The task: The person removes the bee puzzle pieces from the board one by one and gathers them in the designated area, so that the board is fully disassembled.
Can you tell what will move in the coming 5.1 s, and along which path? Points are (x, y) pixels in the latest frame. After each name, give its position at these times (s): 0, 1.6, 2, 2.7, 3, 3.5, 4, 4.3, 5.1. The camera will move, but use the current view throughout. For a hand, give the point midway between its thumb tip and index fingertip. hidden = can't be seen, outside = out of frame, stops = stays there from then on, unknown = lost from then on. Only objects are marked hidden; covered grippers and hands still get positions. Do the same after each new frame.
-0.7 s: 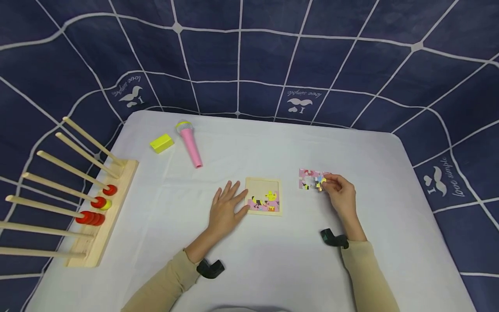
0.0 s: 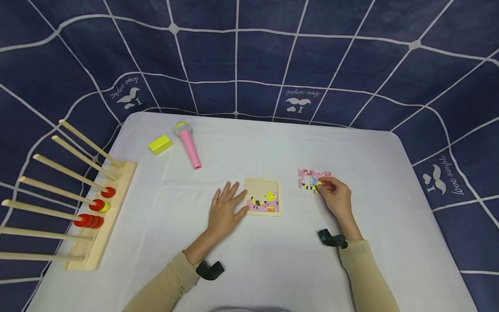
right hand: (319, 184) (322, 181) (309, 181) (271, 194) stops

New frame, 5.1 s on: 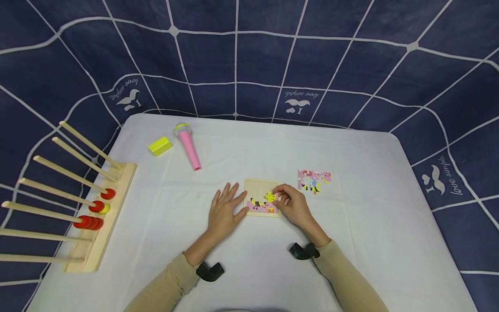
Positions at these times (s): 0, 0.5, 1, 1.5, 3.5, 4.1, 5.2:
puzzle piece with yellow bee face: (271, 197) (271, 195) (297, 185) (332, 183) (325, 185) stops
right hand: (271, 199) (273, 195) (300, 184) (336, 182) (330, 186) (330, 181) (252, 204)

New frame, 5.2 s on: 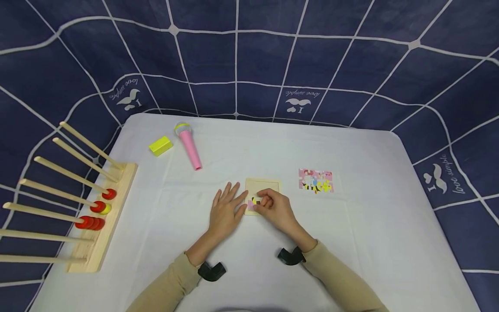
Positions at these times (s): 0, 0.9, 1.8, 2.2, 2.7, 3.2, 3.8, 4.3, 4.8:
pink corner puzzle piece with bee tail: (253, 204) (252, 204) (253, 204) (253, 205) (253, 204) (268, 196) (305, 194) stops
right hand: (253, 204) (251, 208) (252, 208) (252, 208) (255, 205) (269, 196) (305, 195) stops

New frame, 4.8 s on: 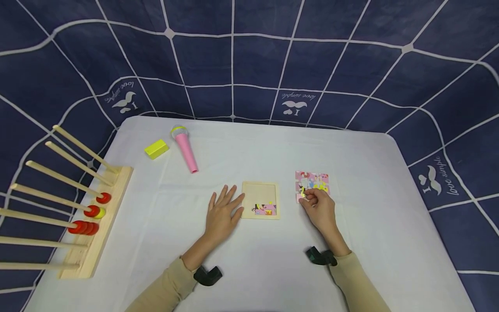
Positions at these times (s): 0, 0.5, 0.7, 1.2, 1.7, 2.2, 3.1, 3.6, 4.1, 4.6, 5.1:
pink edge puzzle piece with bee belly: (260, 210) (260, 210) (260, 210) (260, 210) (260, 210) (259, 209) (259, 208) (259, 209) (259, 210) (265, 205) (306, 197)
right hand: (302, 198) (302, 199) (302, 199) (299, 197) (270, 202) (259, 209) (259, 212) (260, 213) (261, 211) (268, 205) (309, 196)

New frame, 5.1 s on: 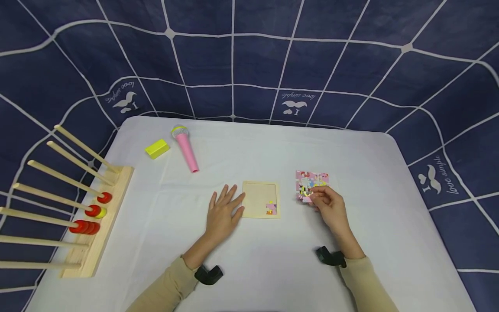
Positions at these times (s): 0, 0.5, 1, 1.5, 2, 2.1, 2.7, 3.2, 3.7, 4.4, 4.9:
right hand: (310, 195) (320, 196) (319, 197) (319, 198) (318, 199) (318, 199) (318, 199) (321, 195) (284, 196) (269, 207) (269, 212)

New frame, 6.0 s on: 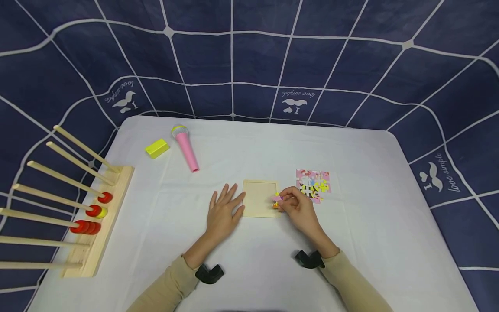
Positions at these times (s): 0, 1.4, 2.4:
pink corner puzzle piece with orange mark: (278, 202) (326, 197) hidden
right hand: (278, 202) (332, 196) unknown

